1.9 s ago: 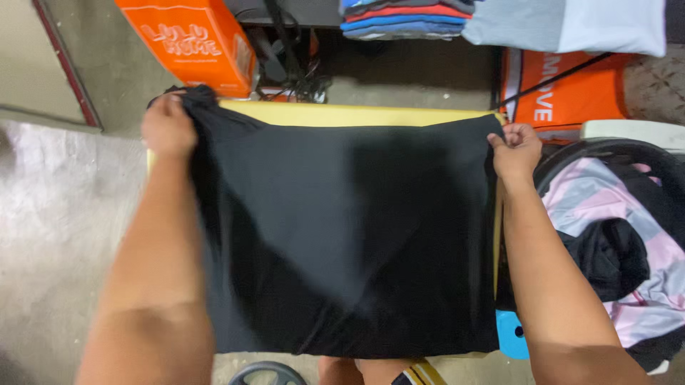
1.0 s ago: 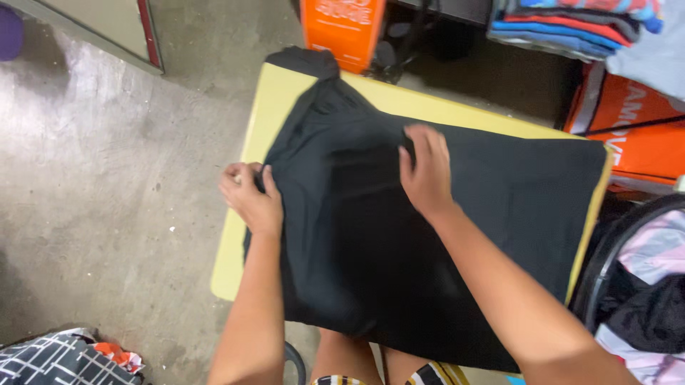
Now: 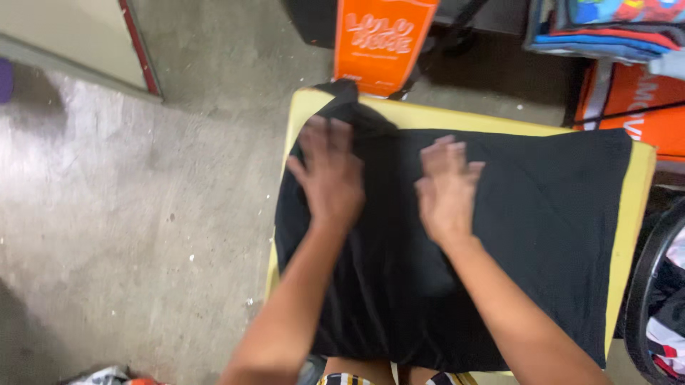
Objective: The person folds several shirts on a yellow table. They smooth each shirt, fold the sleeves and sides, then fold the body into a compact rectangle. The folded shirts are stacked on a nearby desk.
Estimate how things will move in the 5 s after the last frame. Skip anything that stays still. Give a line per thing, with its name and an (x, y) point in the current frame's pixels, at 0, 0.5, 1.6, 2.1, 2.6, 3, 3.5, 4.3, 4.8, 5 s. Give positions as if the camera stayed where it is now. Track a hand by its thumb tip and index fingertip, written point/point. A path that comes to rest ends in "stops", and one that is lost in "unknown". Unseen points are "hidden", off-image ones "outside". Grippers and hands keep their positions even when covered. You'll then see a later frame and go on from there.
black long-sleeved shirt: (444, 246) (439, 235) (502, 233) (440, 216) (473, 219) (455, 210) (454, 211) (475, 203) (463, 204) (469, 212)
left hand: (356, 165)/(339, 128) (424, 149)/(428, 116) (391, 123)/(397, 121) (368, 86)/(366, 79) (498, 198)/(500, 163) (521, 255)/(533, 223) (529, 274)/(535, 230) (372, 270)/(350, 253) (307, 261)/(300, 264) (312, 264)/(287, 261)
right hand: (422, 184)/(428, 152) (613, 152)/(633, 155) outside (604, 118)/(608, 109) (534, 213)/(547, 181) (610, 290)/(625, 287) (601, 318)/(605, 320) (535, 299)/(539, 282) (430, 272)/(433, 239) (421, 289)/(419, 256)

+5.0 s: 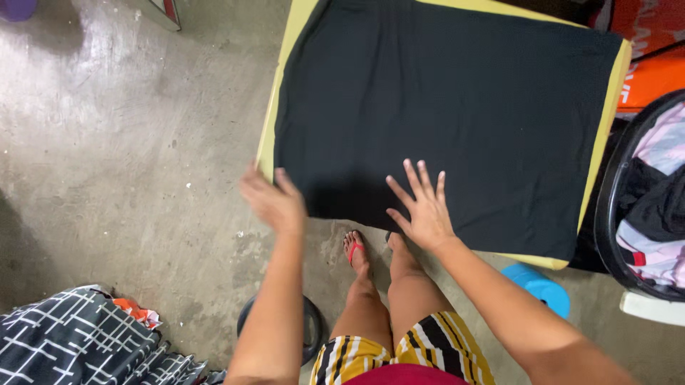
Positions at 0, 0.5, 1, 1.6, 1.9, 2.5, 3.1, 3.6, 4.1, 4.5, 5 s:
black long-sleeved shirt: (439, 126) (432, 126) (436, 117) (437, 103) (438, 105) (437, 120) (434, 133) (437, 118) (431, 121) (422, 123) (423, 114)
left hand: (279, 169)/(253, 160) (268, 176)/(235, 162) (321, 212)/(316, 209) (288, 166)/(287, 162) (294, 109)/(276, 106) (317, 202)/(290, 195) (328, 171)/(330, 177) (306, 156)/(293, 143) (294, 139)/(290, 136) (279, 125)/(265, 124) (268, 148)/(257, 147)
right hand: (389, 211)/(389, 177) (388, 211)/(387, 179) (542, 218)/(587, 213) (590, 209)/(598, 208) (598, 176)/(584, 174) (415, 216)/(409, 208) (355, 229)/(357, 229) (523, 97)/(532, 78) (557, 201)/(559, 184) (548, 195)/(558, 187) (559, 194)/(585, 193)

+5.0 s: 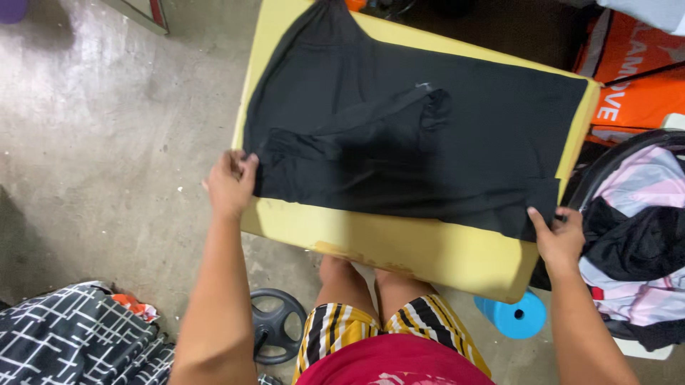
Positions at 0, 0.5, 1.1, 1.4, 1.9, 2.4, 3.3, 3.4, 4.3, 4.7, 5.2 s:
black long-sleeved shirt: (407, 134) (419, 137) (408, 141) (397, 144) (402, 147) (425, 150) (416, 153) (417, 153) (421, 160) (412, 155) (411, 150)
left hand: (256, 160)/(245, 159) (255, 180)/(245, 191) (261, 189)/(250, 191) (256, 189)/(247, 194) (321, 206)/(324, 189) (354, 206)/(362, 176) (412, 234)/(423, 203) (407, 223)/(411, 196) (298, 153)/(329, 183) (288, 169)/(301, 174) (298, 178)/(300, 151)
right hand: (533, 215)/(557, 215) (564, 229)/(583, 231) (332, 130)/(331, 112) (348, 114)/(348, 108) (350, 192)/(344, 170) (539, 232)/(560, 207) (538, 234)/(565, 227) (527, 196)/(554, 186) (557, 255)/(557, 235) (558, 226)/(561, 224) (534, 232)/(537, 208)

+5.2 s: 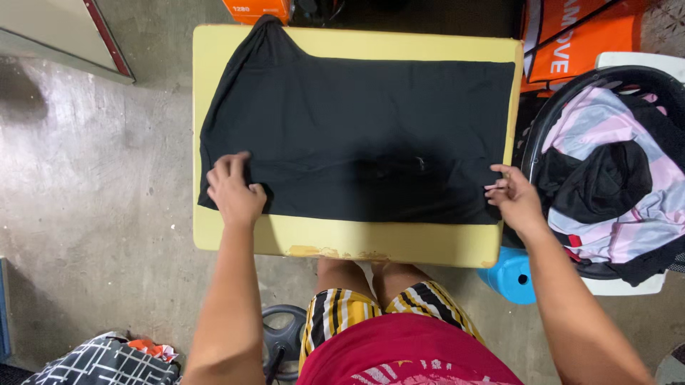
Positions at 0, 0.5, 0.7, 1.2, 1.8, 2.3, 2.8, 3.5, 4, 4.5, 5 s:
black long-sleeved shirt: (353, 139) (365, 145) (365, 144) (360, 143) (355, 137) (361, 135) (361, 132) (368, 138) (347, 143) (349, 150) (361, 151)
left hand: (252, 188)/(247, 162) (248, 189)/(248, 173) (230, 185)/(224, 177) (225, 196)/(220, 177) (254, 195)/(259, 184) (252, 207)/(253, 198) (286, 169)/(297, 152) (342, 196)/(342, 167) (223, 213)/(203, 197) (203, 210)/(200, 209) (264, 186)/(246, 163)
right hand: (492, 192)/(490, 169) (497, 156)/(503, 147) (526, 156)/(534, 155) (502, 203)/(504, 173) (471, 182)/(472, 169) (503, 205)/(503, 196) (470, 188)/(471, 174) (394, 194)/(387, 169) (301, 212)/(290, 187) (242, 216)/(235, 207) (338, 185)/(337, 152)

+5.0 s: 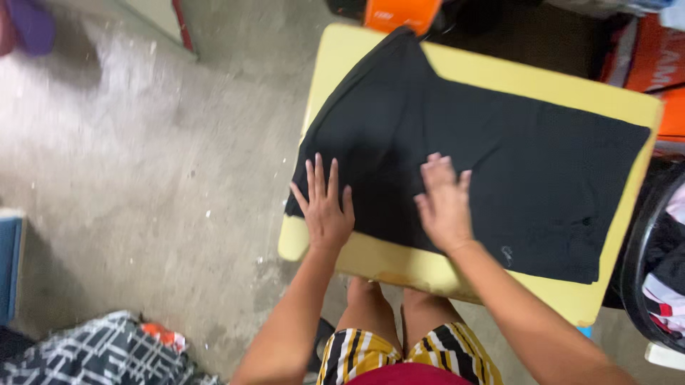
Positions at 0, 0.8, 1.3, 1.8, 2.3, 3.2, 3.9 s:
black long-sleeved shirt: (460, 169) (471, 171) (445, 195) (440, 199) (432, 207) (445, 205) (441, 197)
left hand: (346, 188)/(332, 161) (382, 12)/(372, 11) (320, 173)/(317, 169) (323, 188)/(318, 183) (338, 198)/(321, 187) (342, 203)/(331, 187) (342, 196)/(341, 184)
right hand: (421, 198)/(428, 164) (623, 148)/(628, 139) (579, 239)/(583, 230) (560, 257)/(556, 241) (386, 107)/(379, 119) (540, 181)/(563, 145) (475, 234)/(472, 207)

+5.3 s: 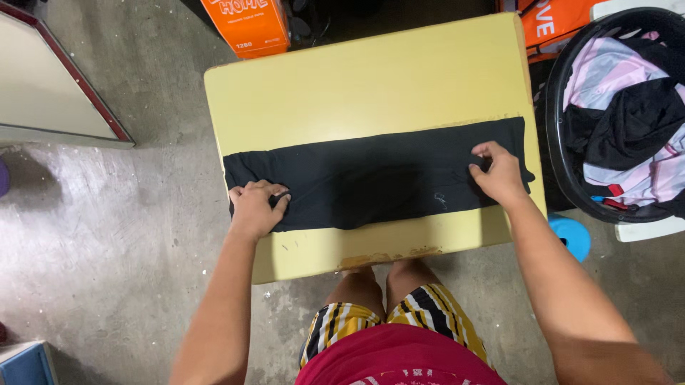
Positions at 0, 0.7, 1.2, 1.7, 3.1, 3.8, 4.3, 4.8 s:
black long-sleeved shirt: (377, 176) (378, 174) (368, 179) (363, 180) (380, 174) (380, 184) stops
left hand: (284, 200)/(284, 197) (284, 164)/(279, 160) (360, 211)/(353, 195) (356, 210)/(351, 198) (295, 184)/(277, 160) (236, 156)/(224, 163) (255, 157)/(253, 153) (224, 195)/(207, 179)
right hand: (471, 167)/(476, 152) (496, 146)/(501, 127) (432, 200)/(435, 200) (557, 232)/(562, 235) (431, 167)/(440, 134) (367, 149)/(362, 127) stops

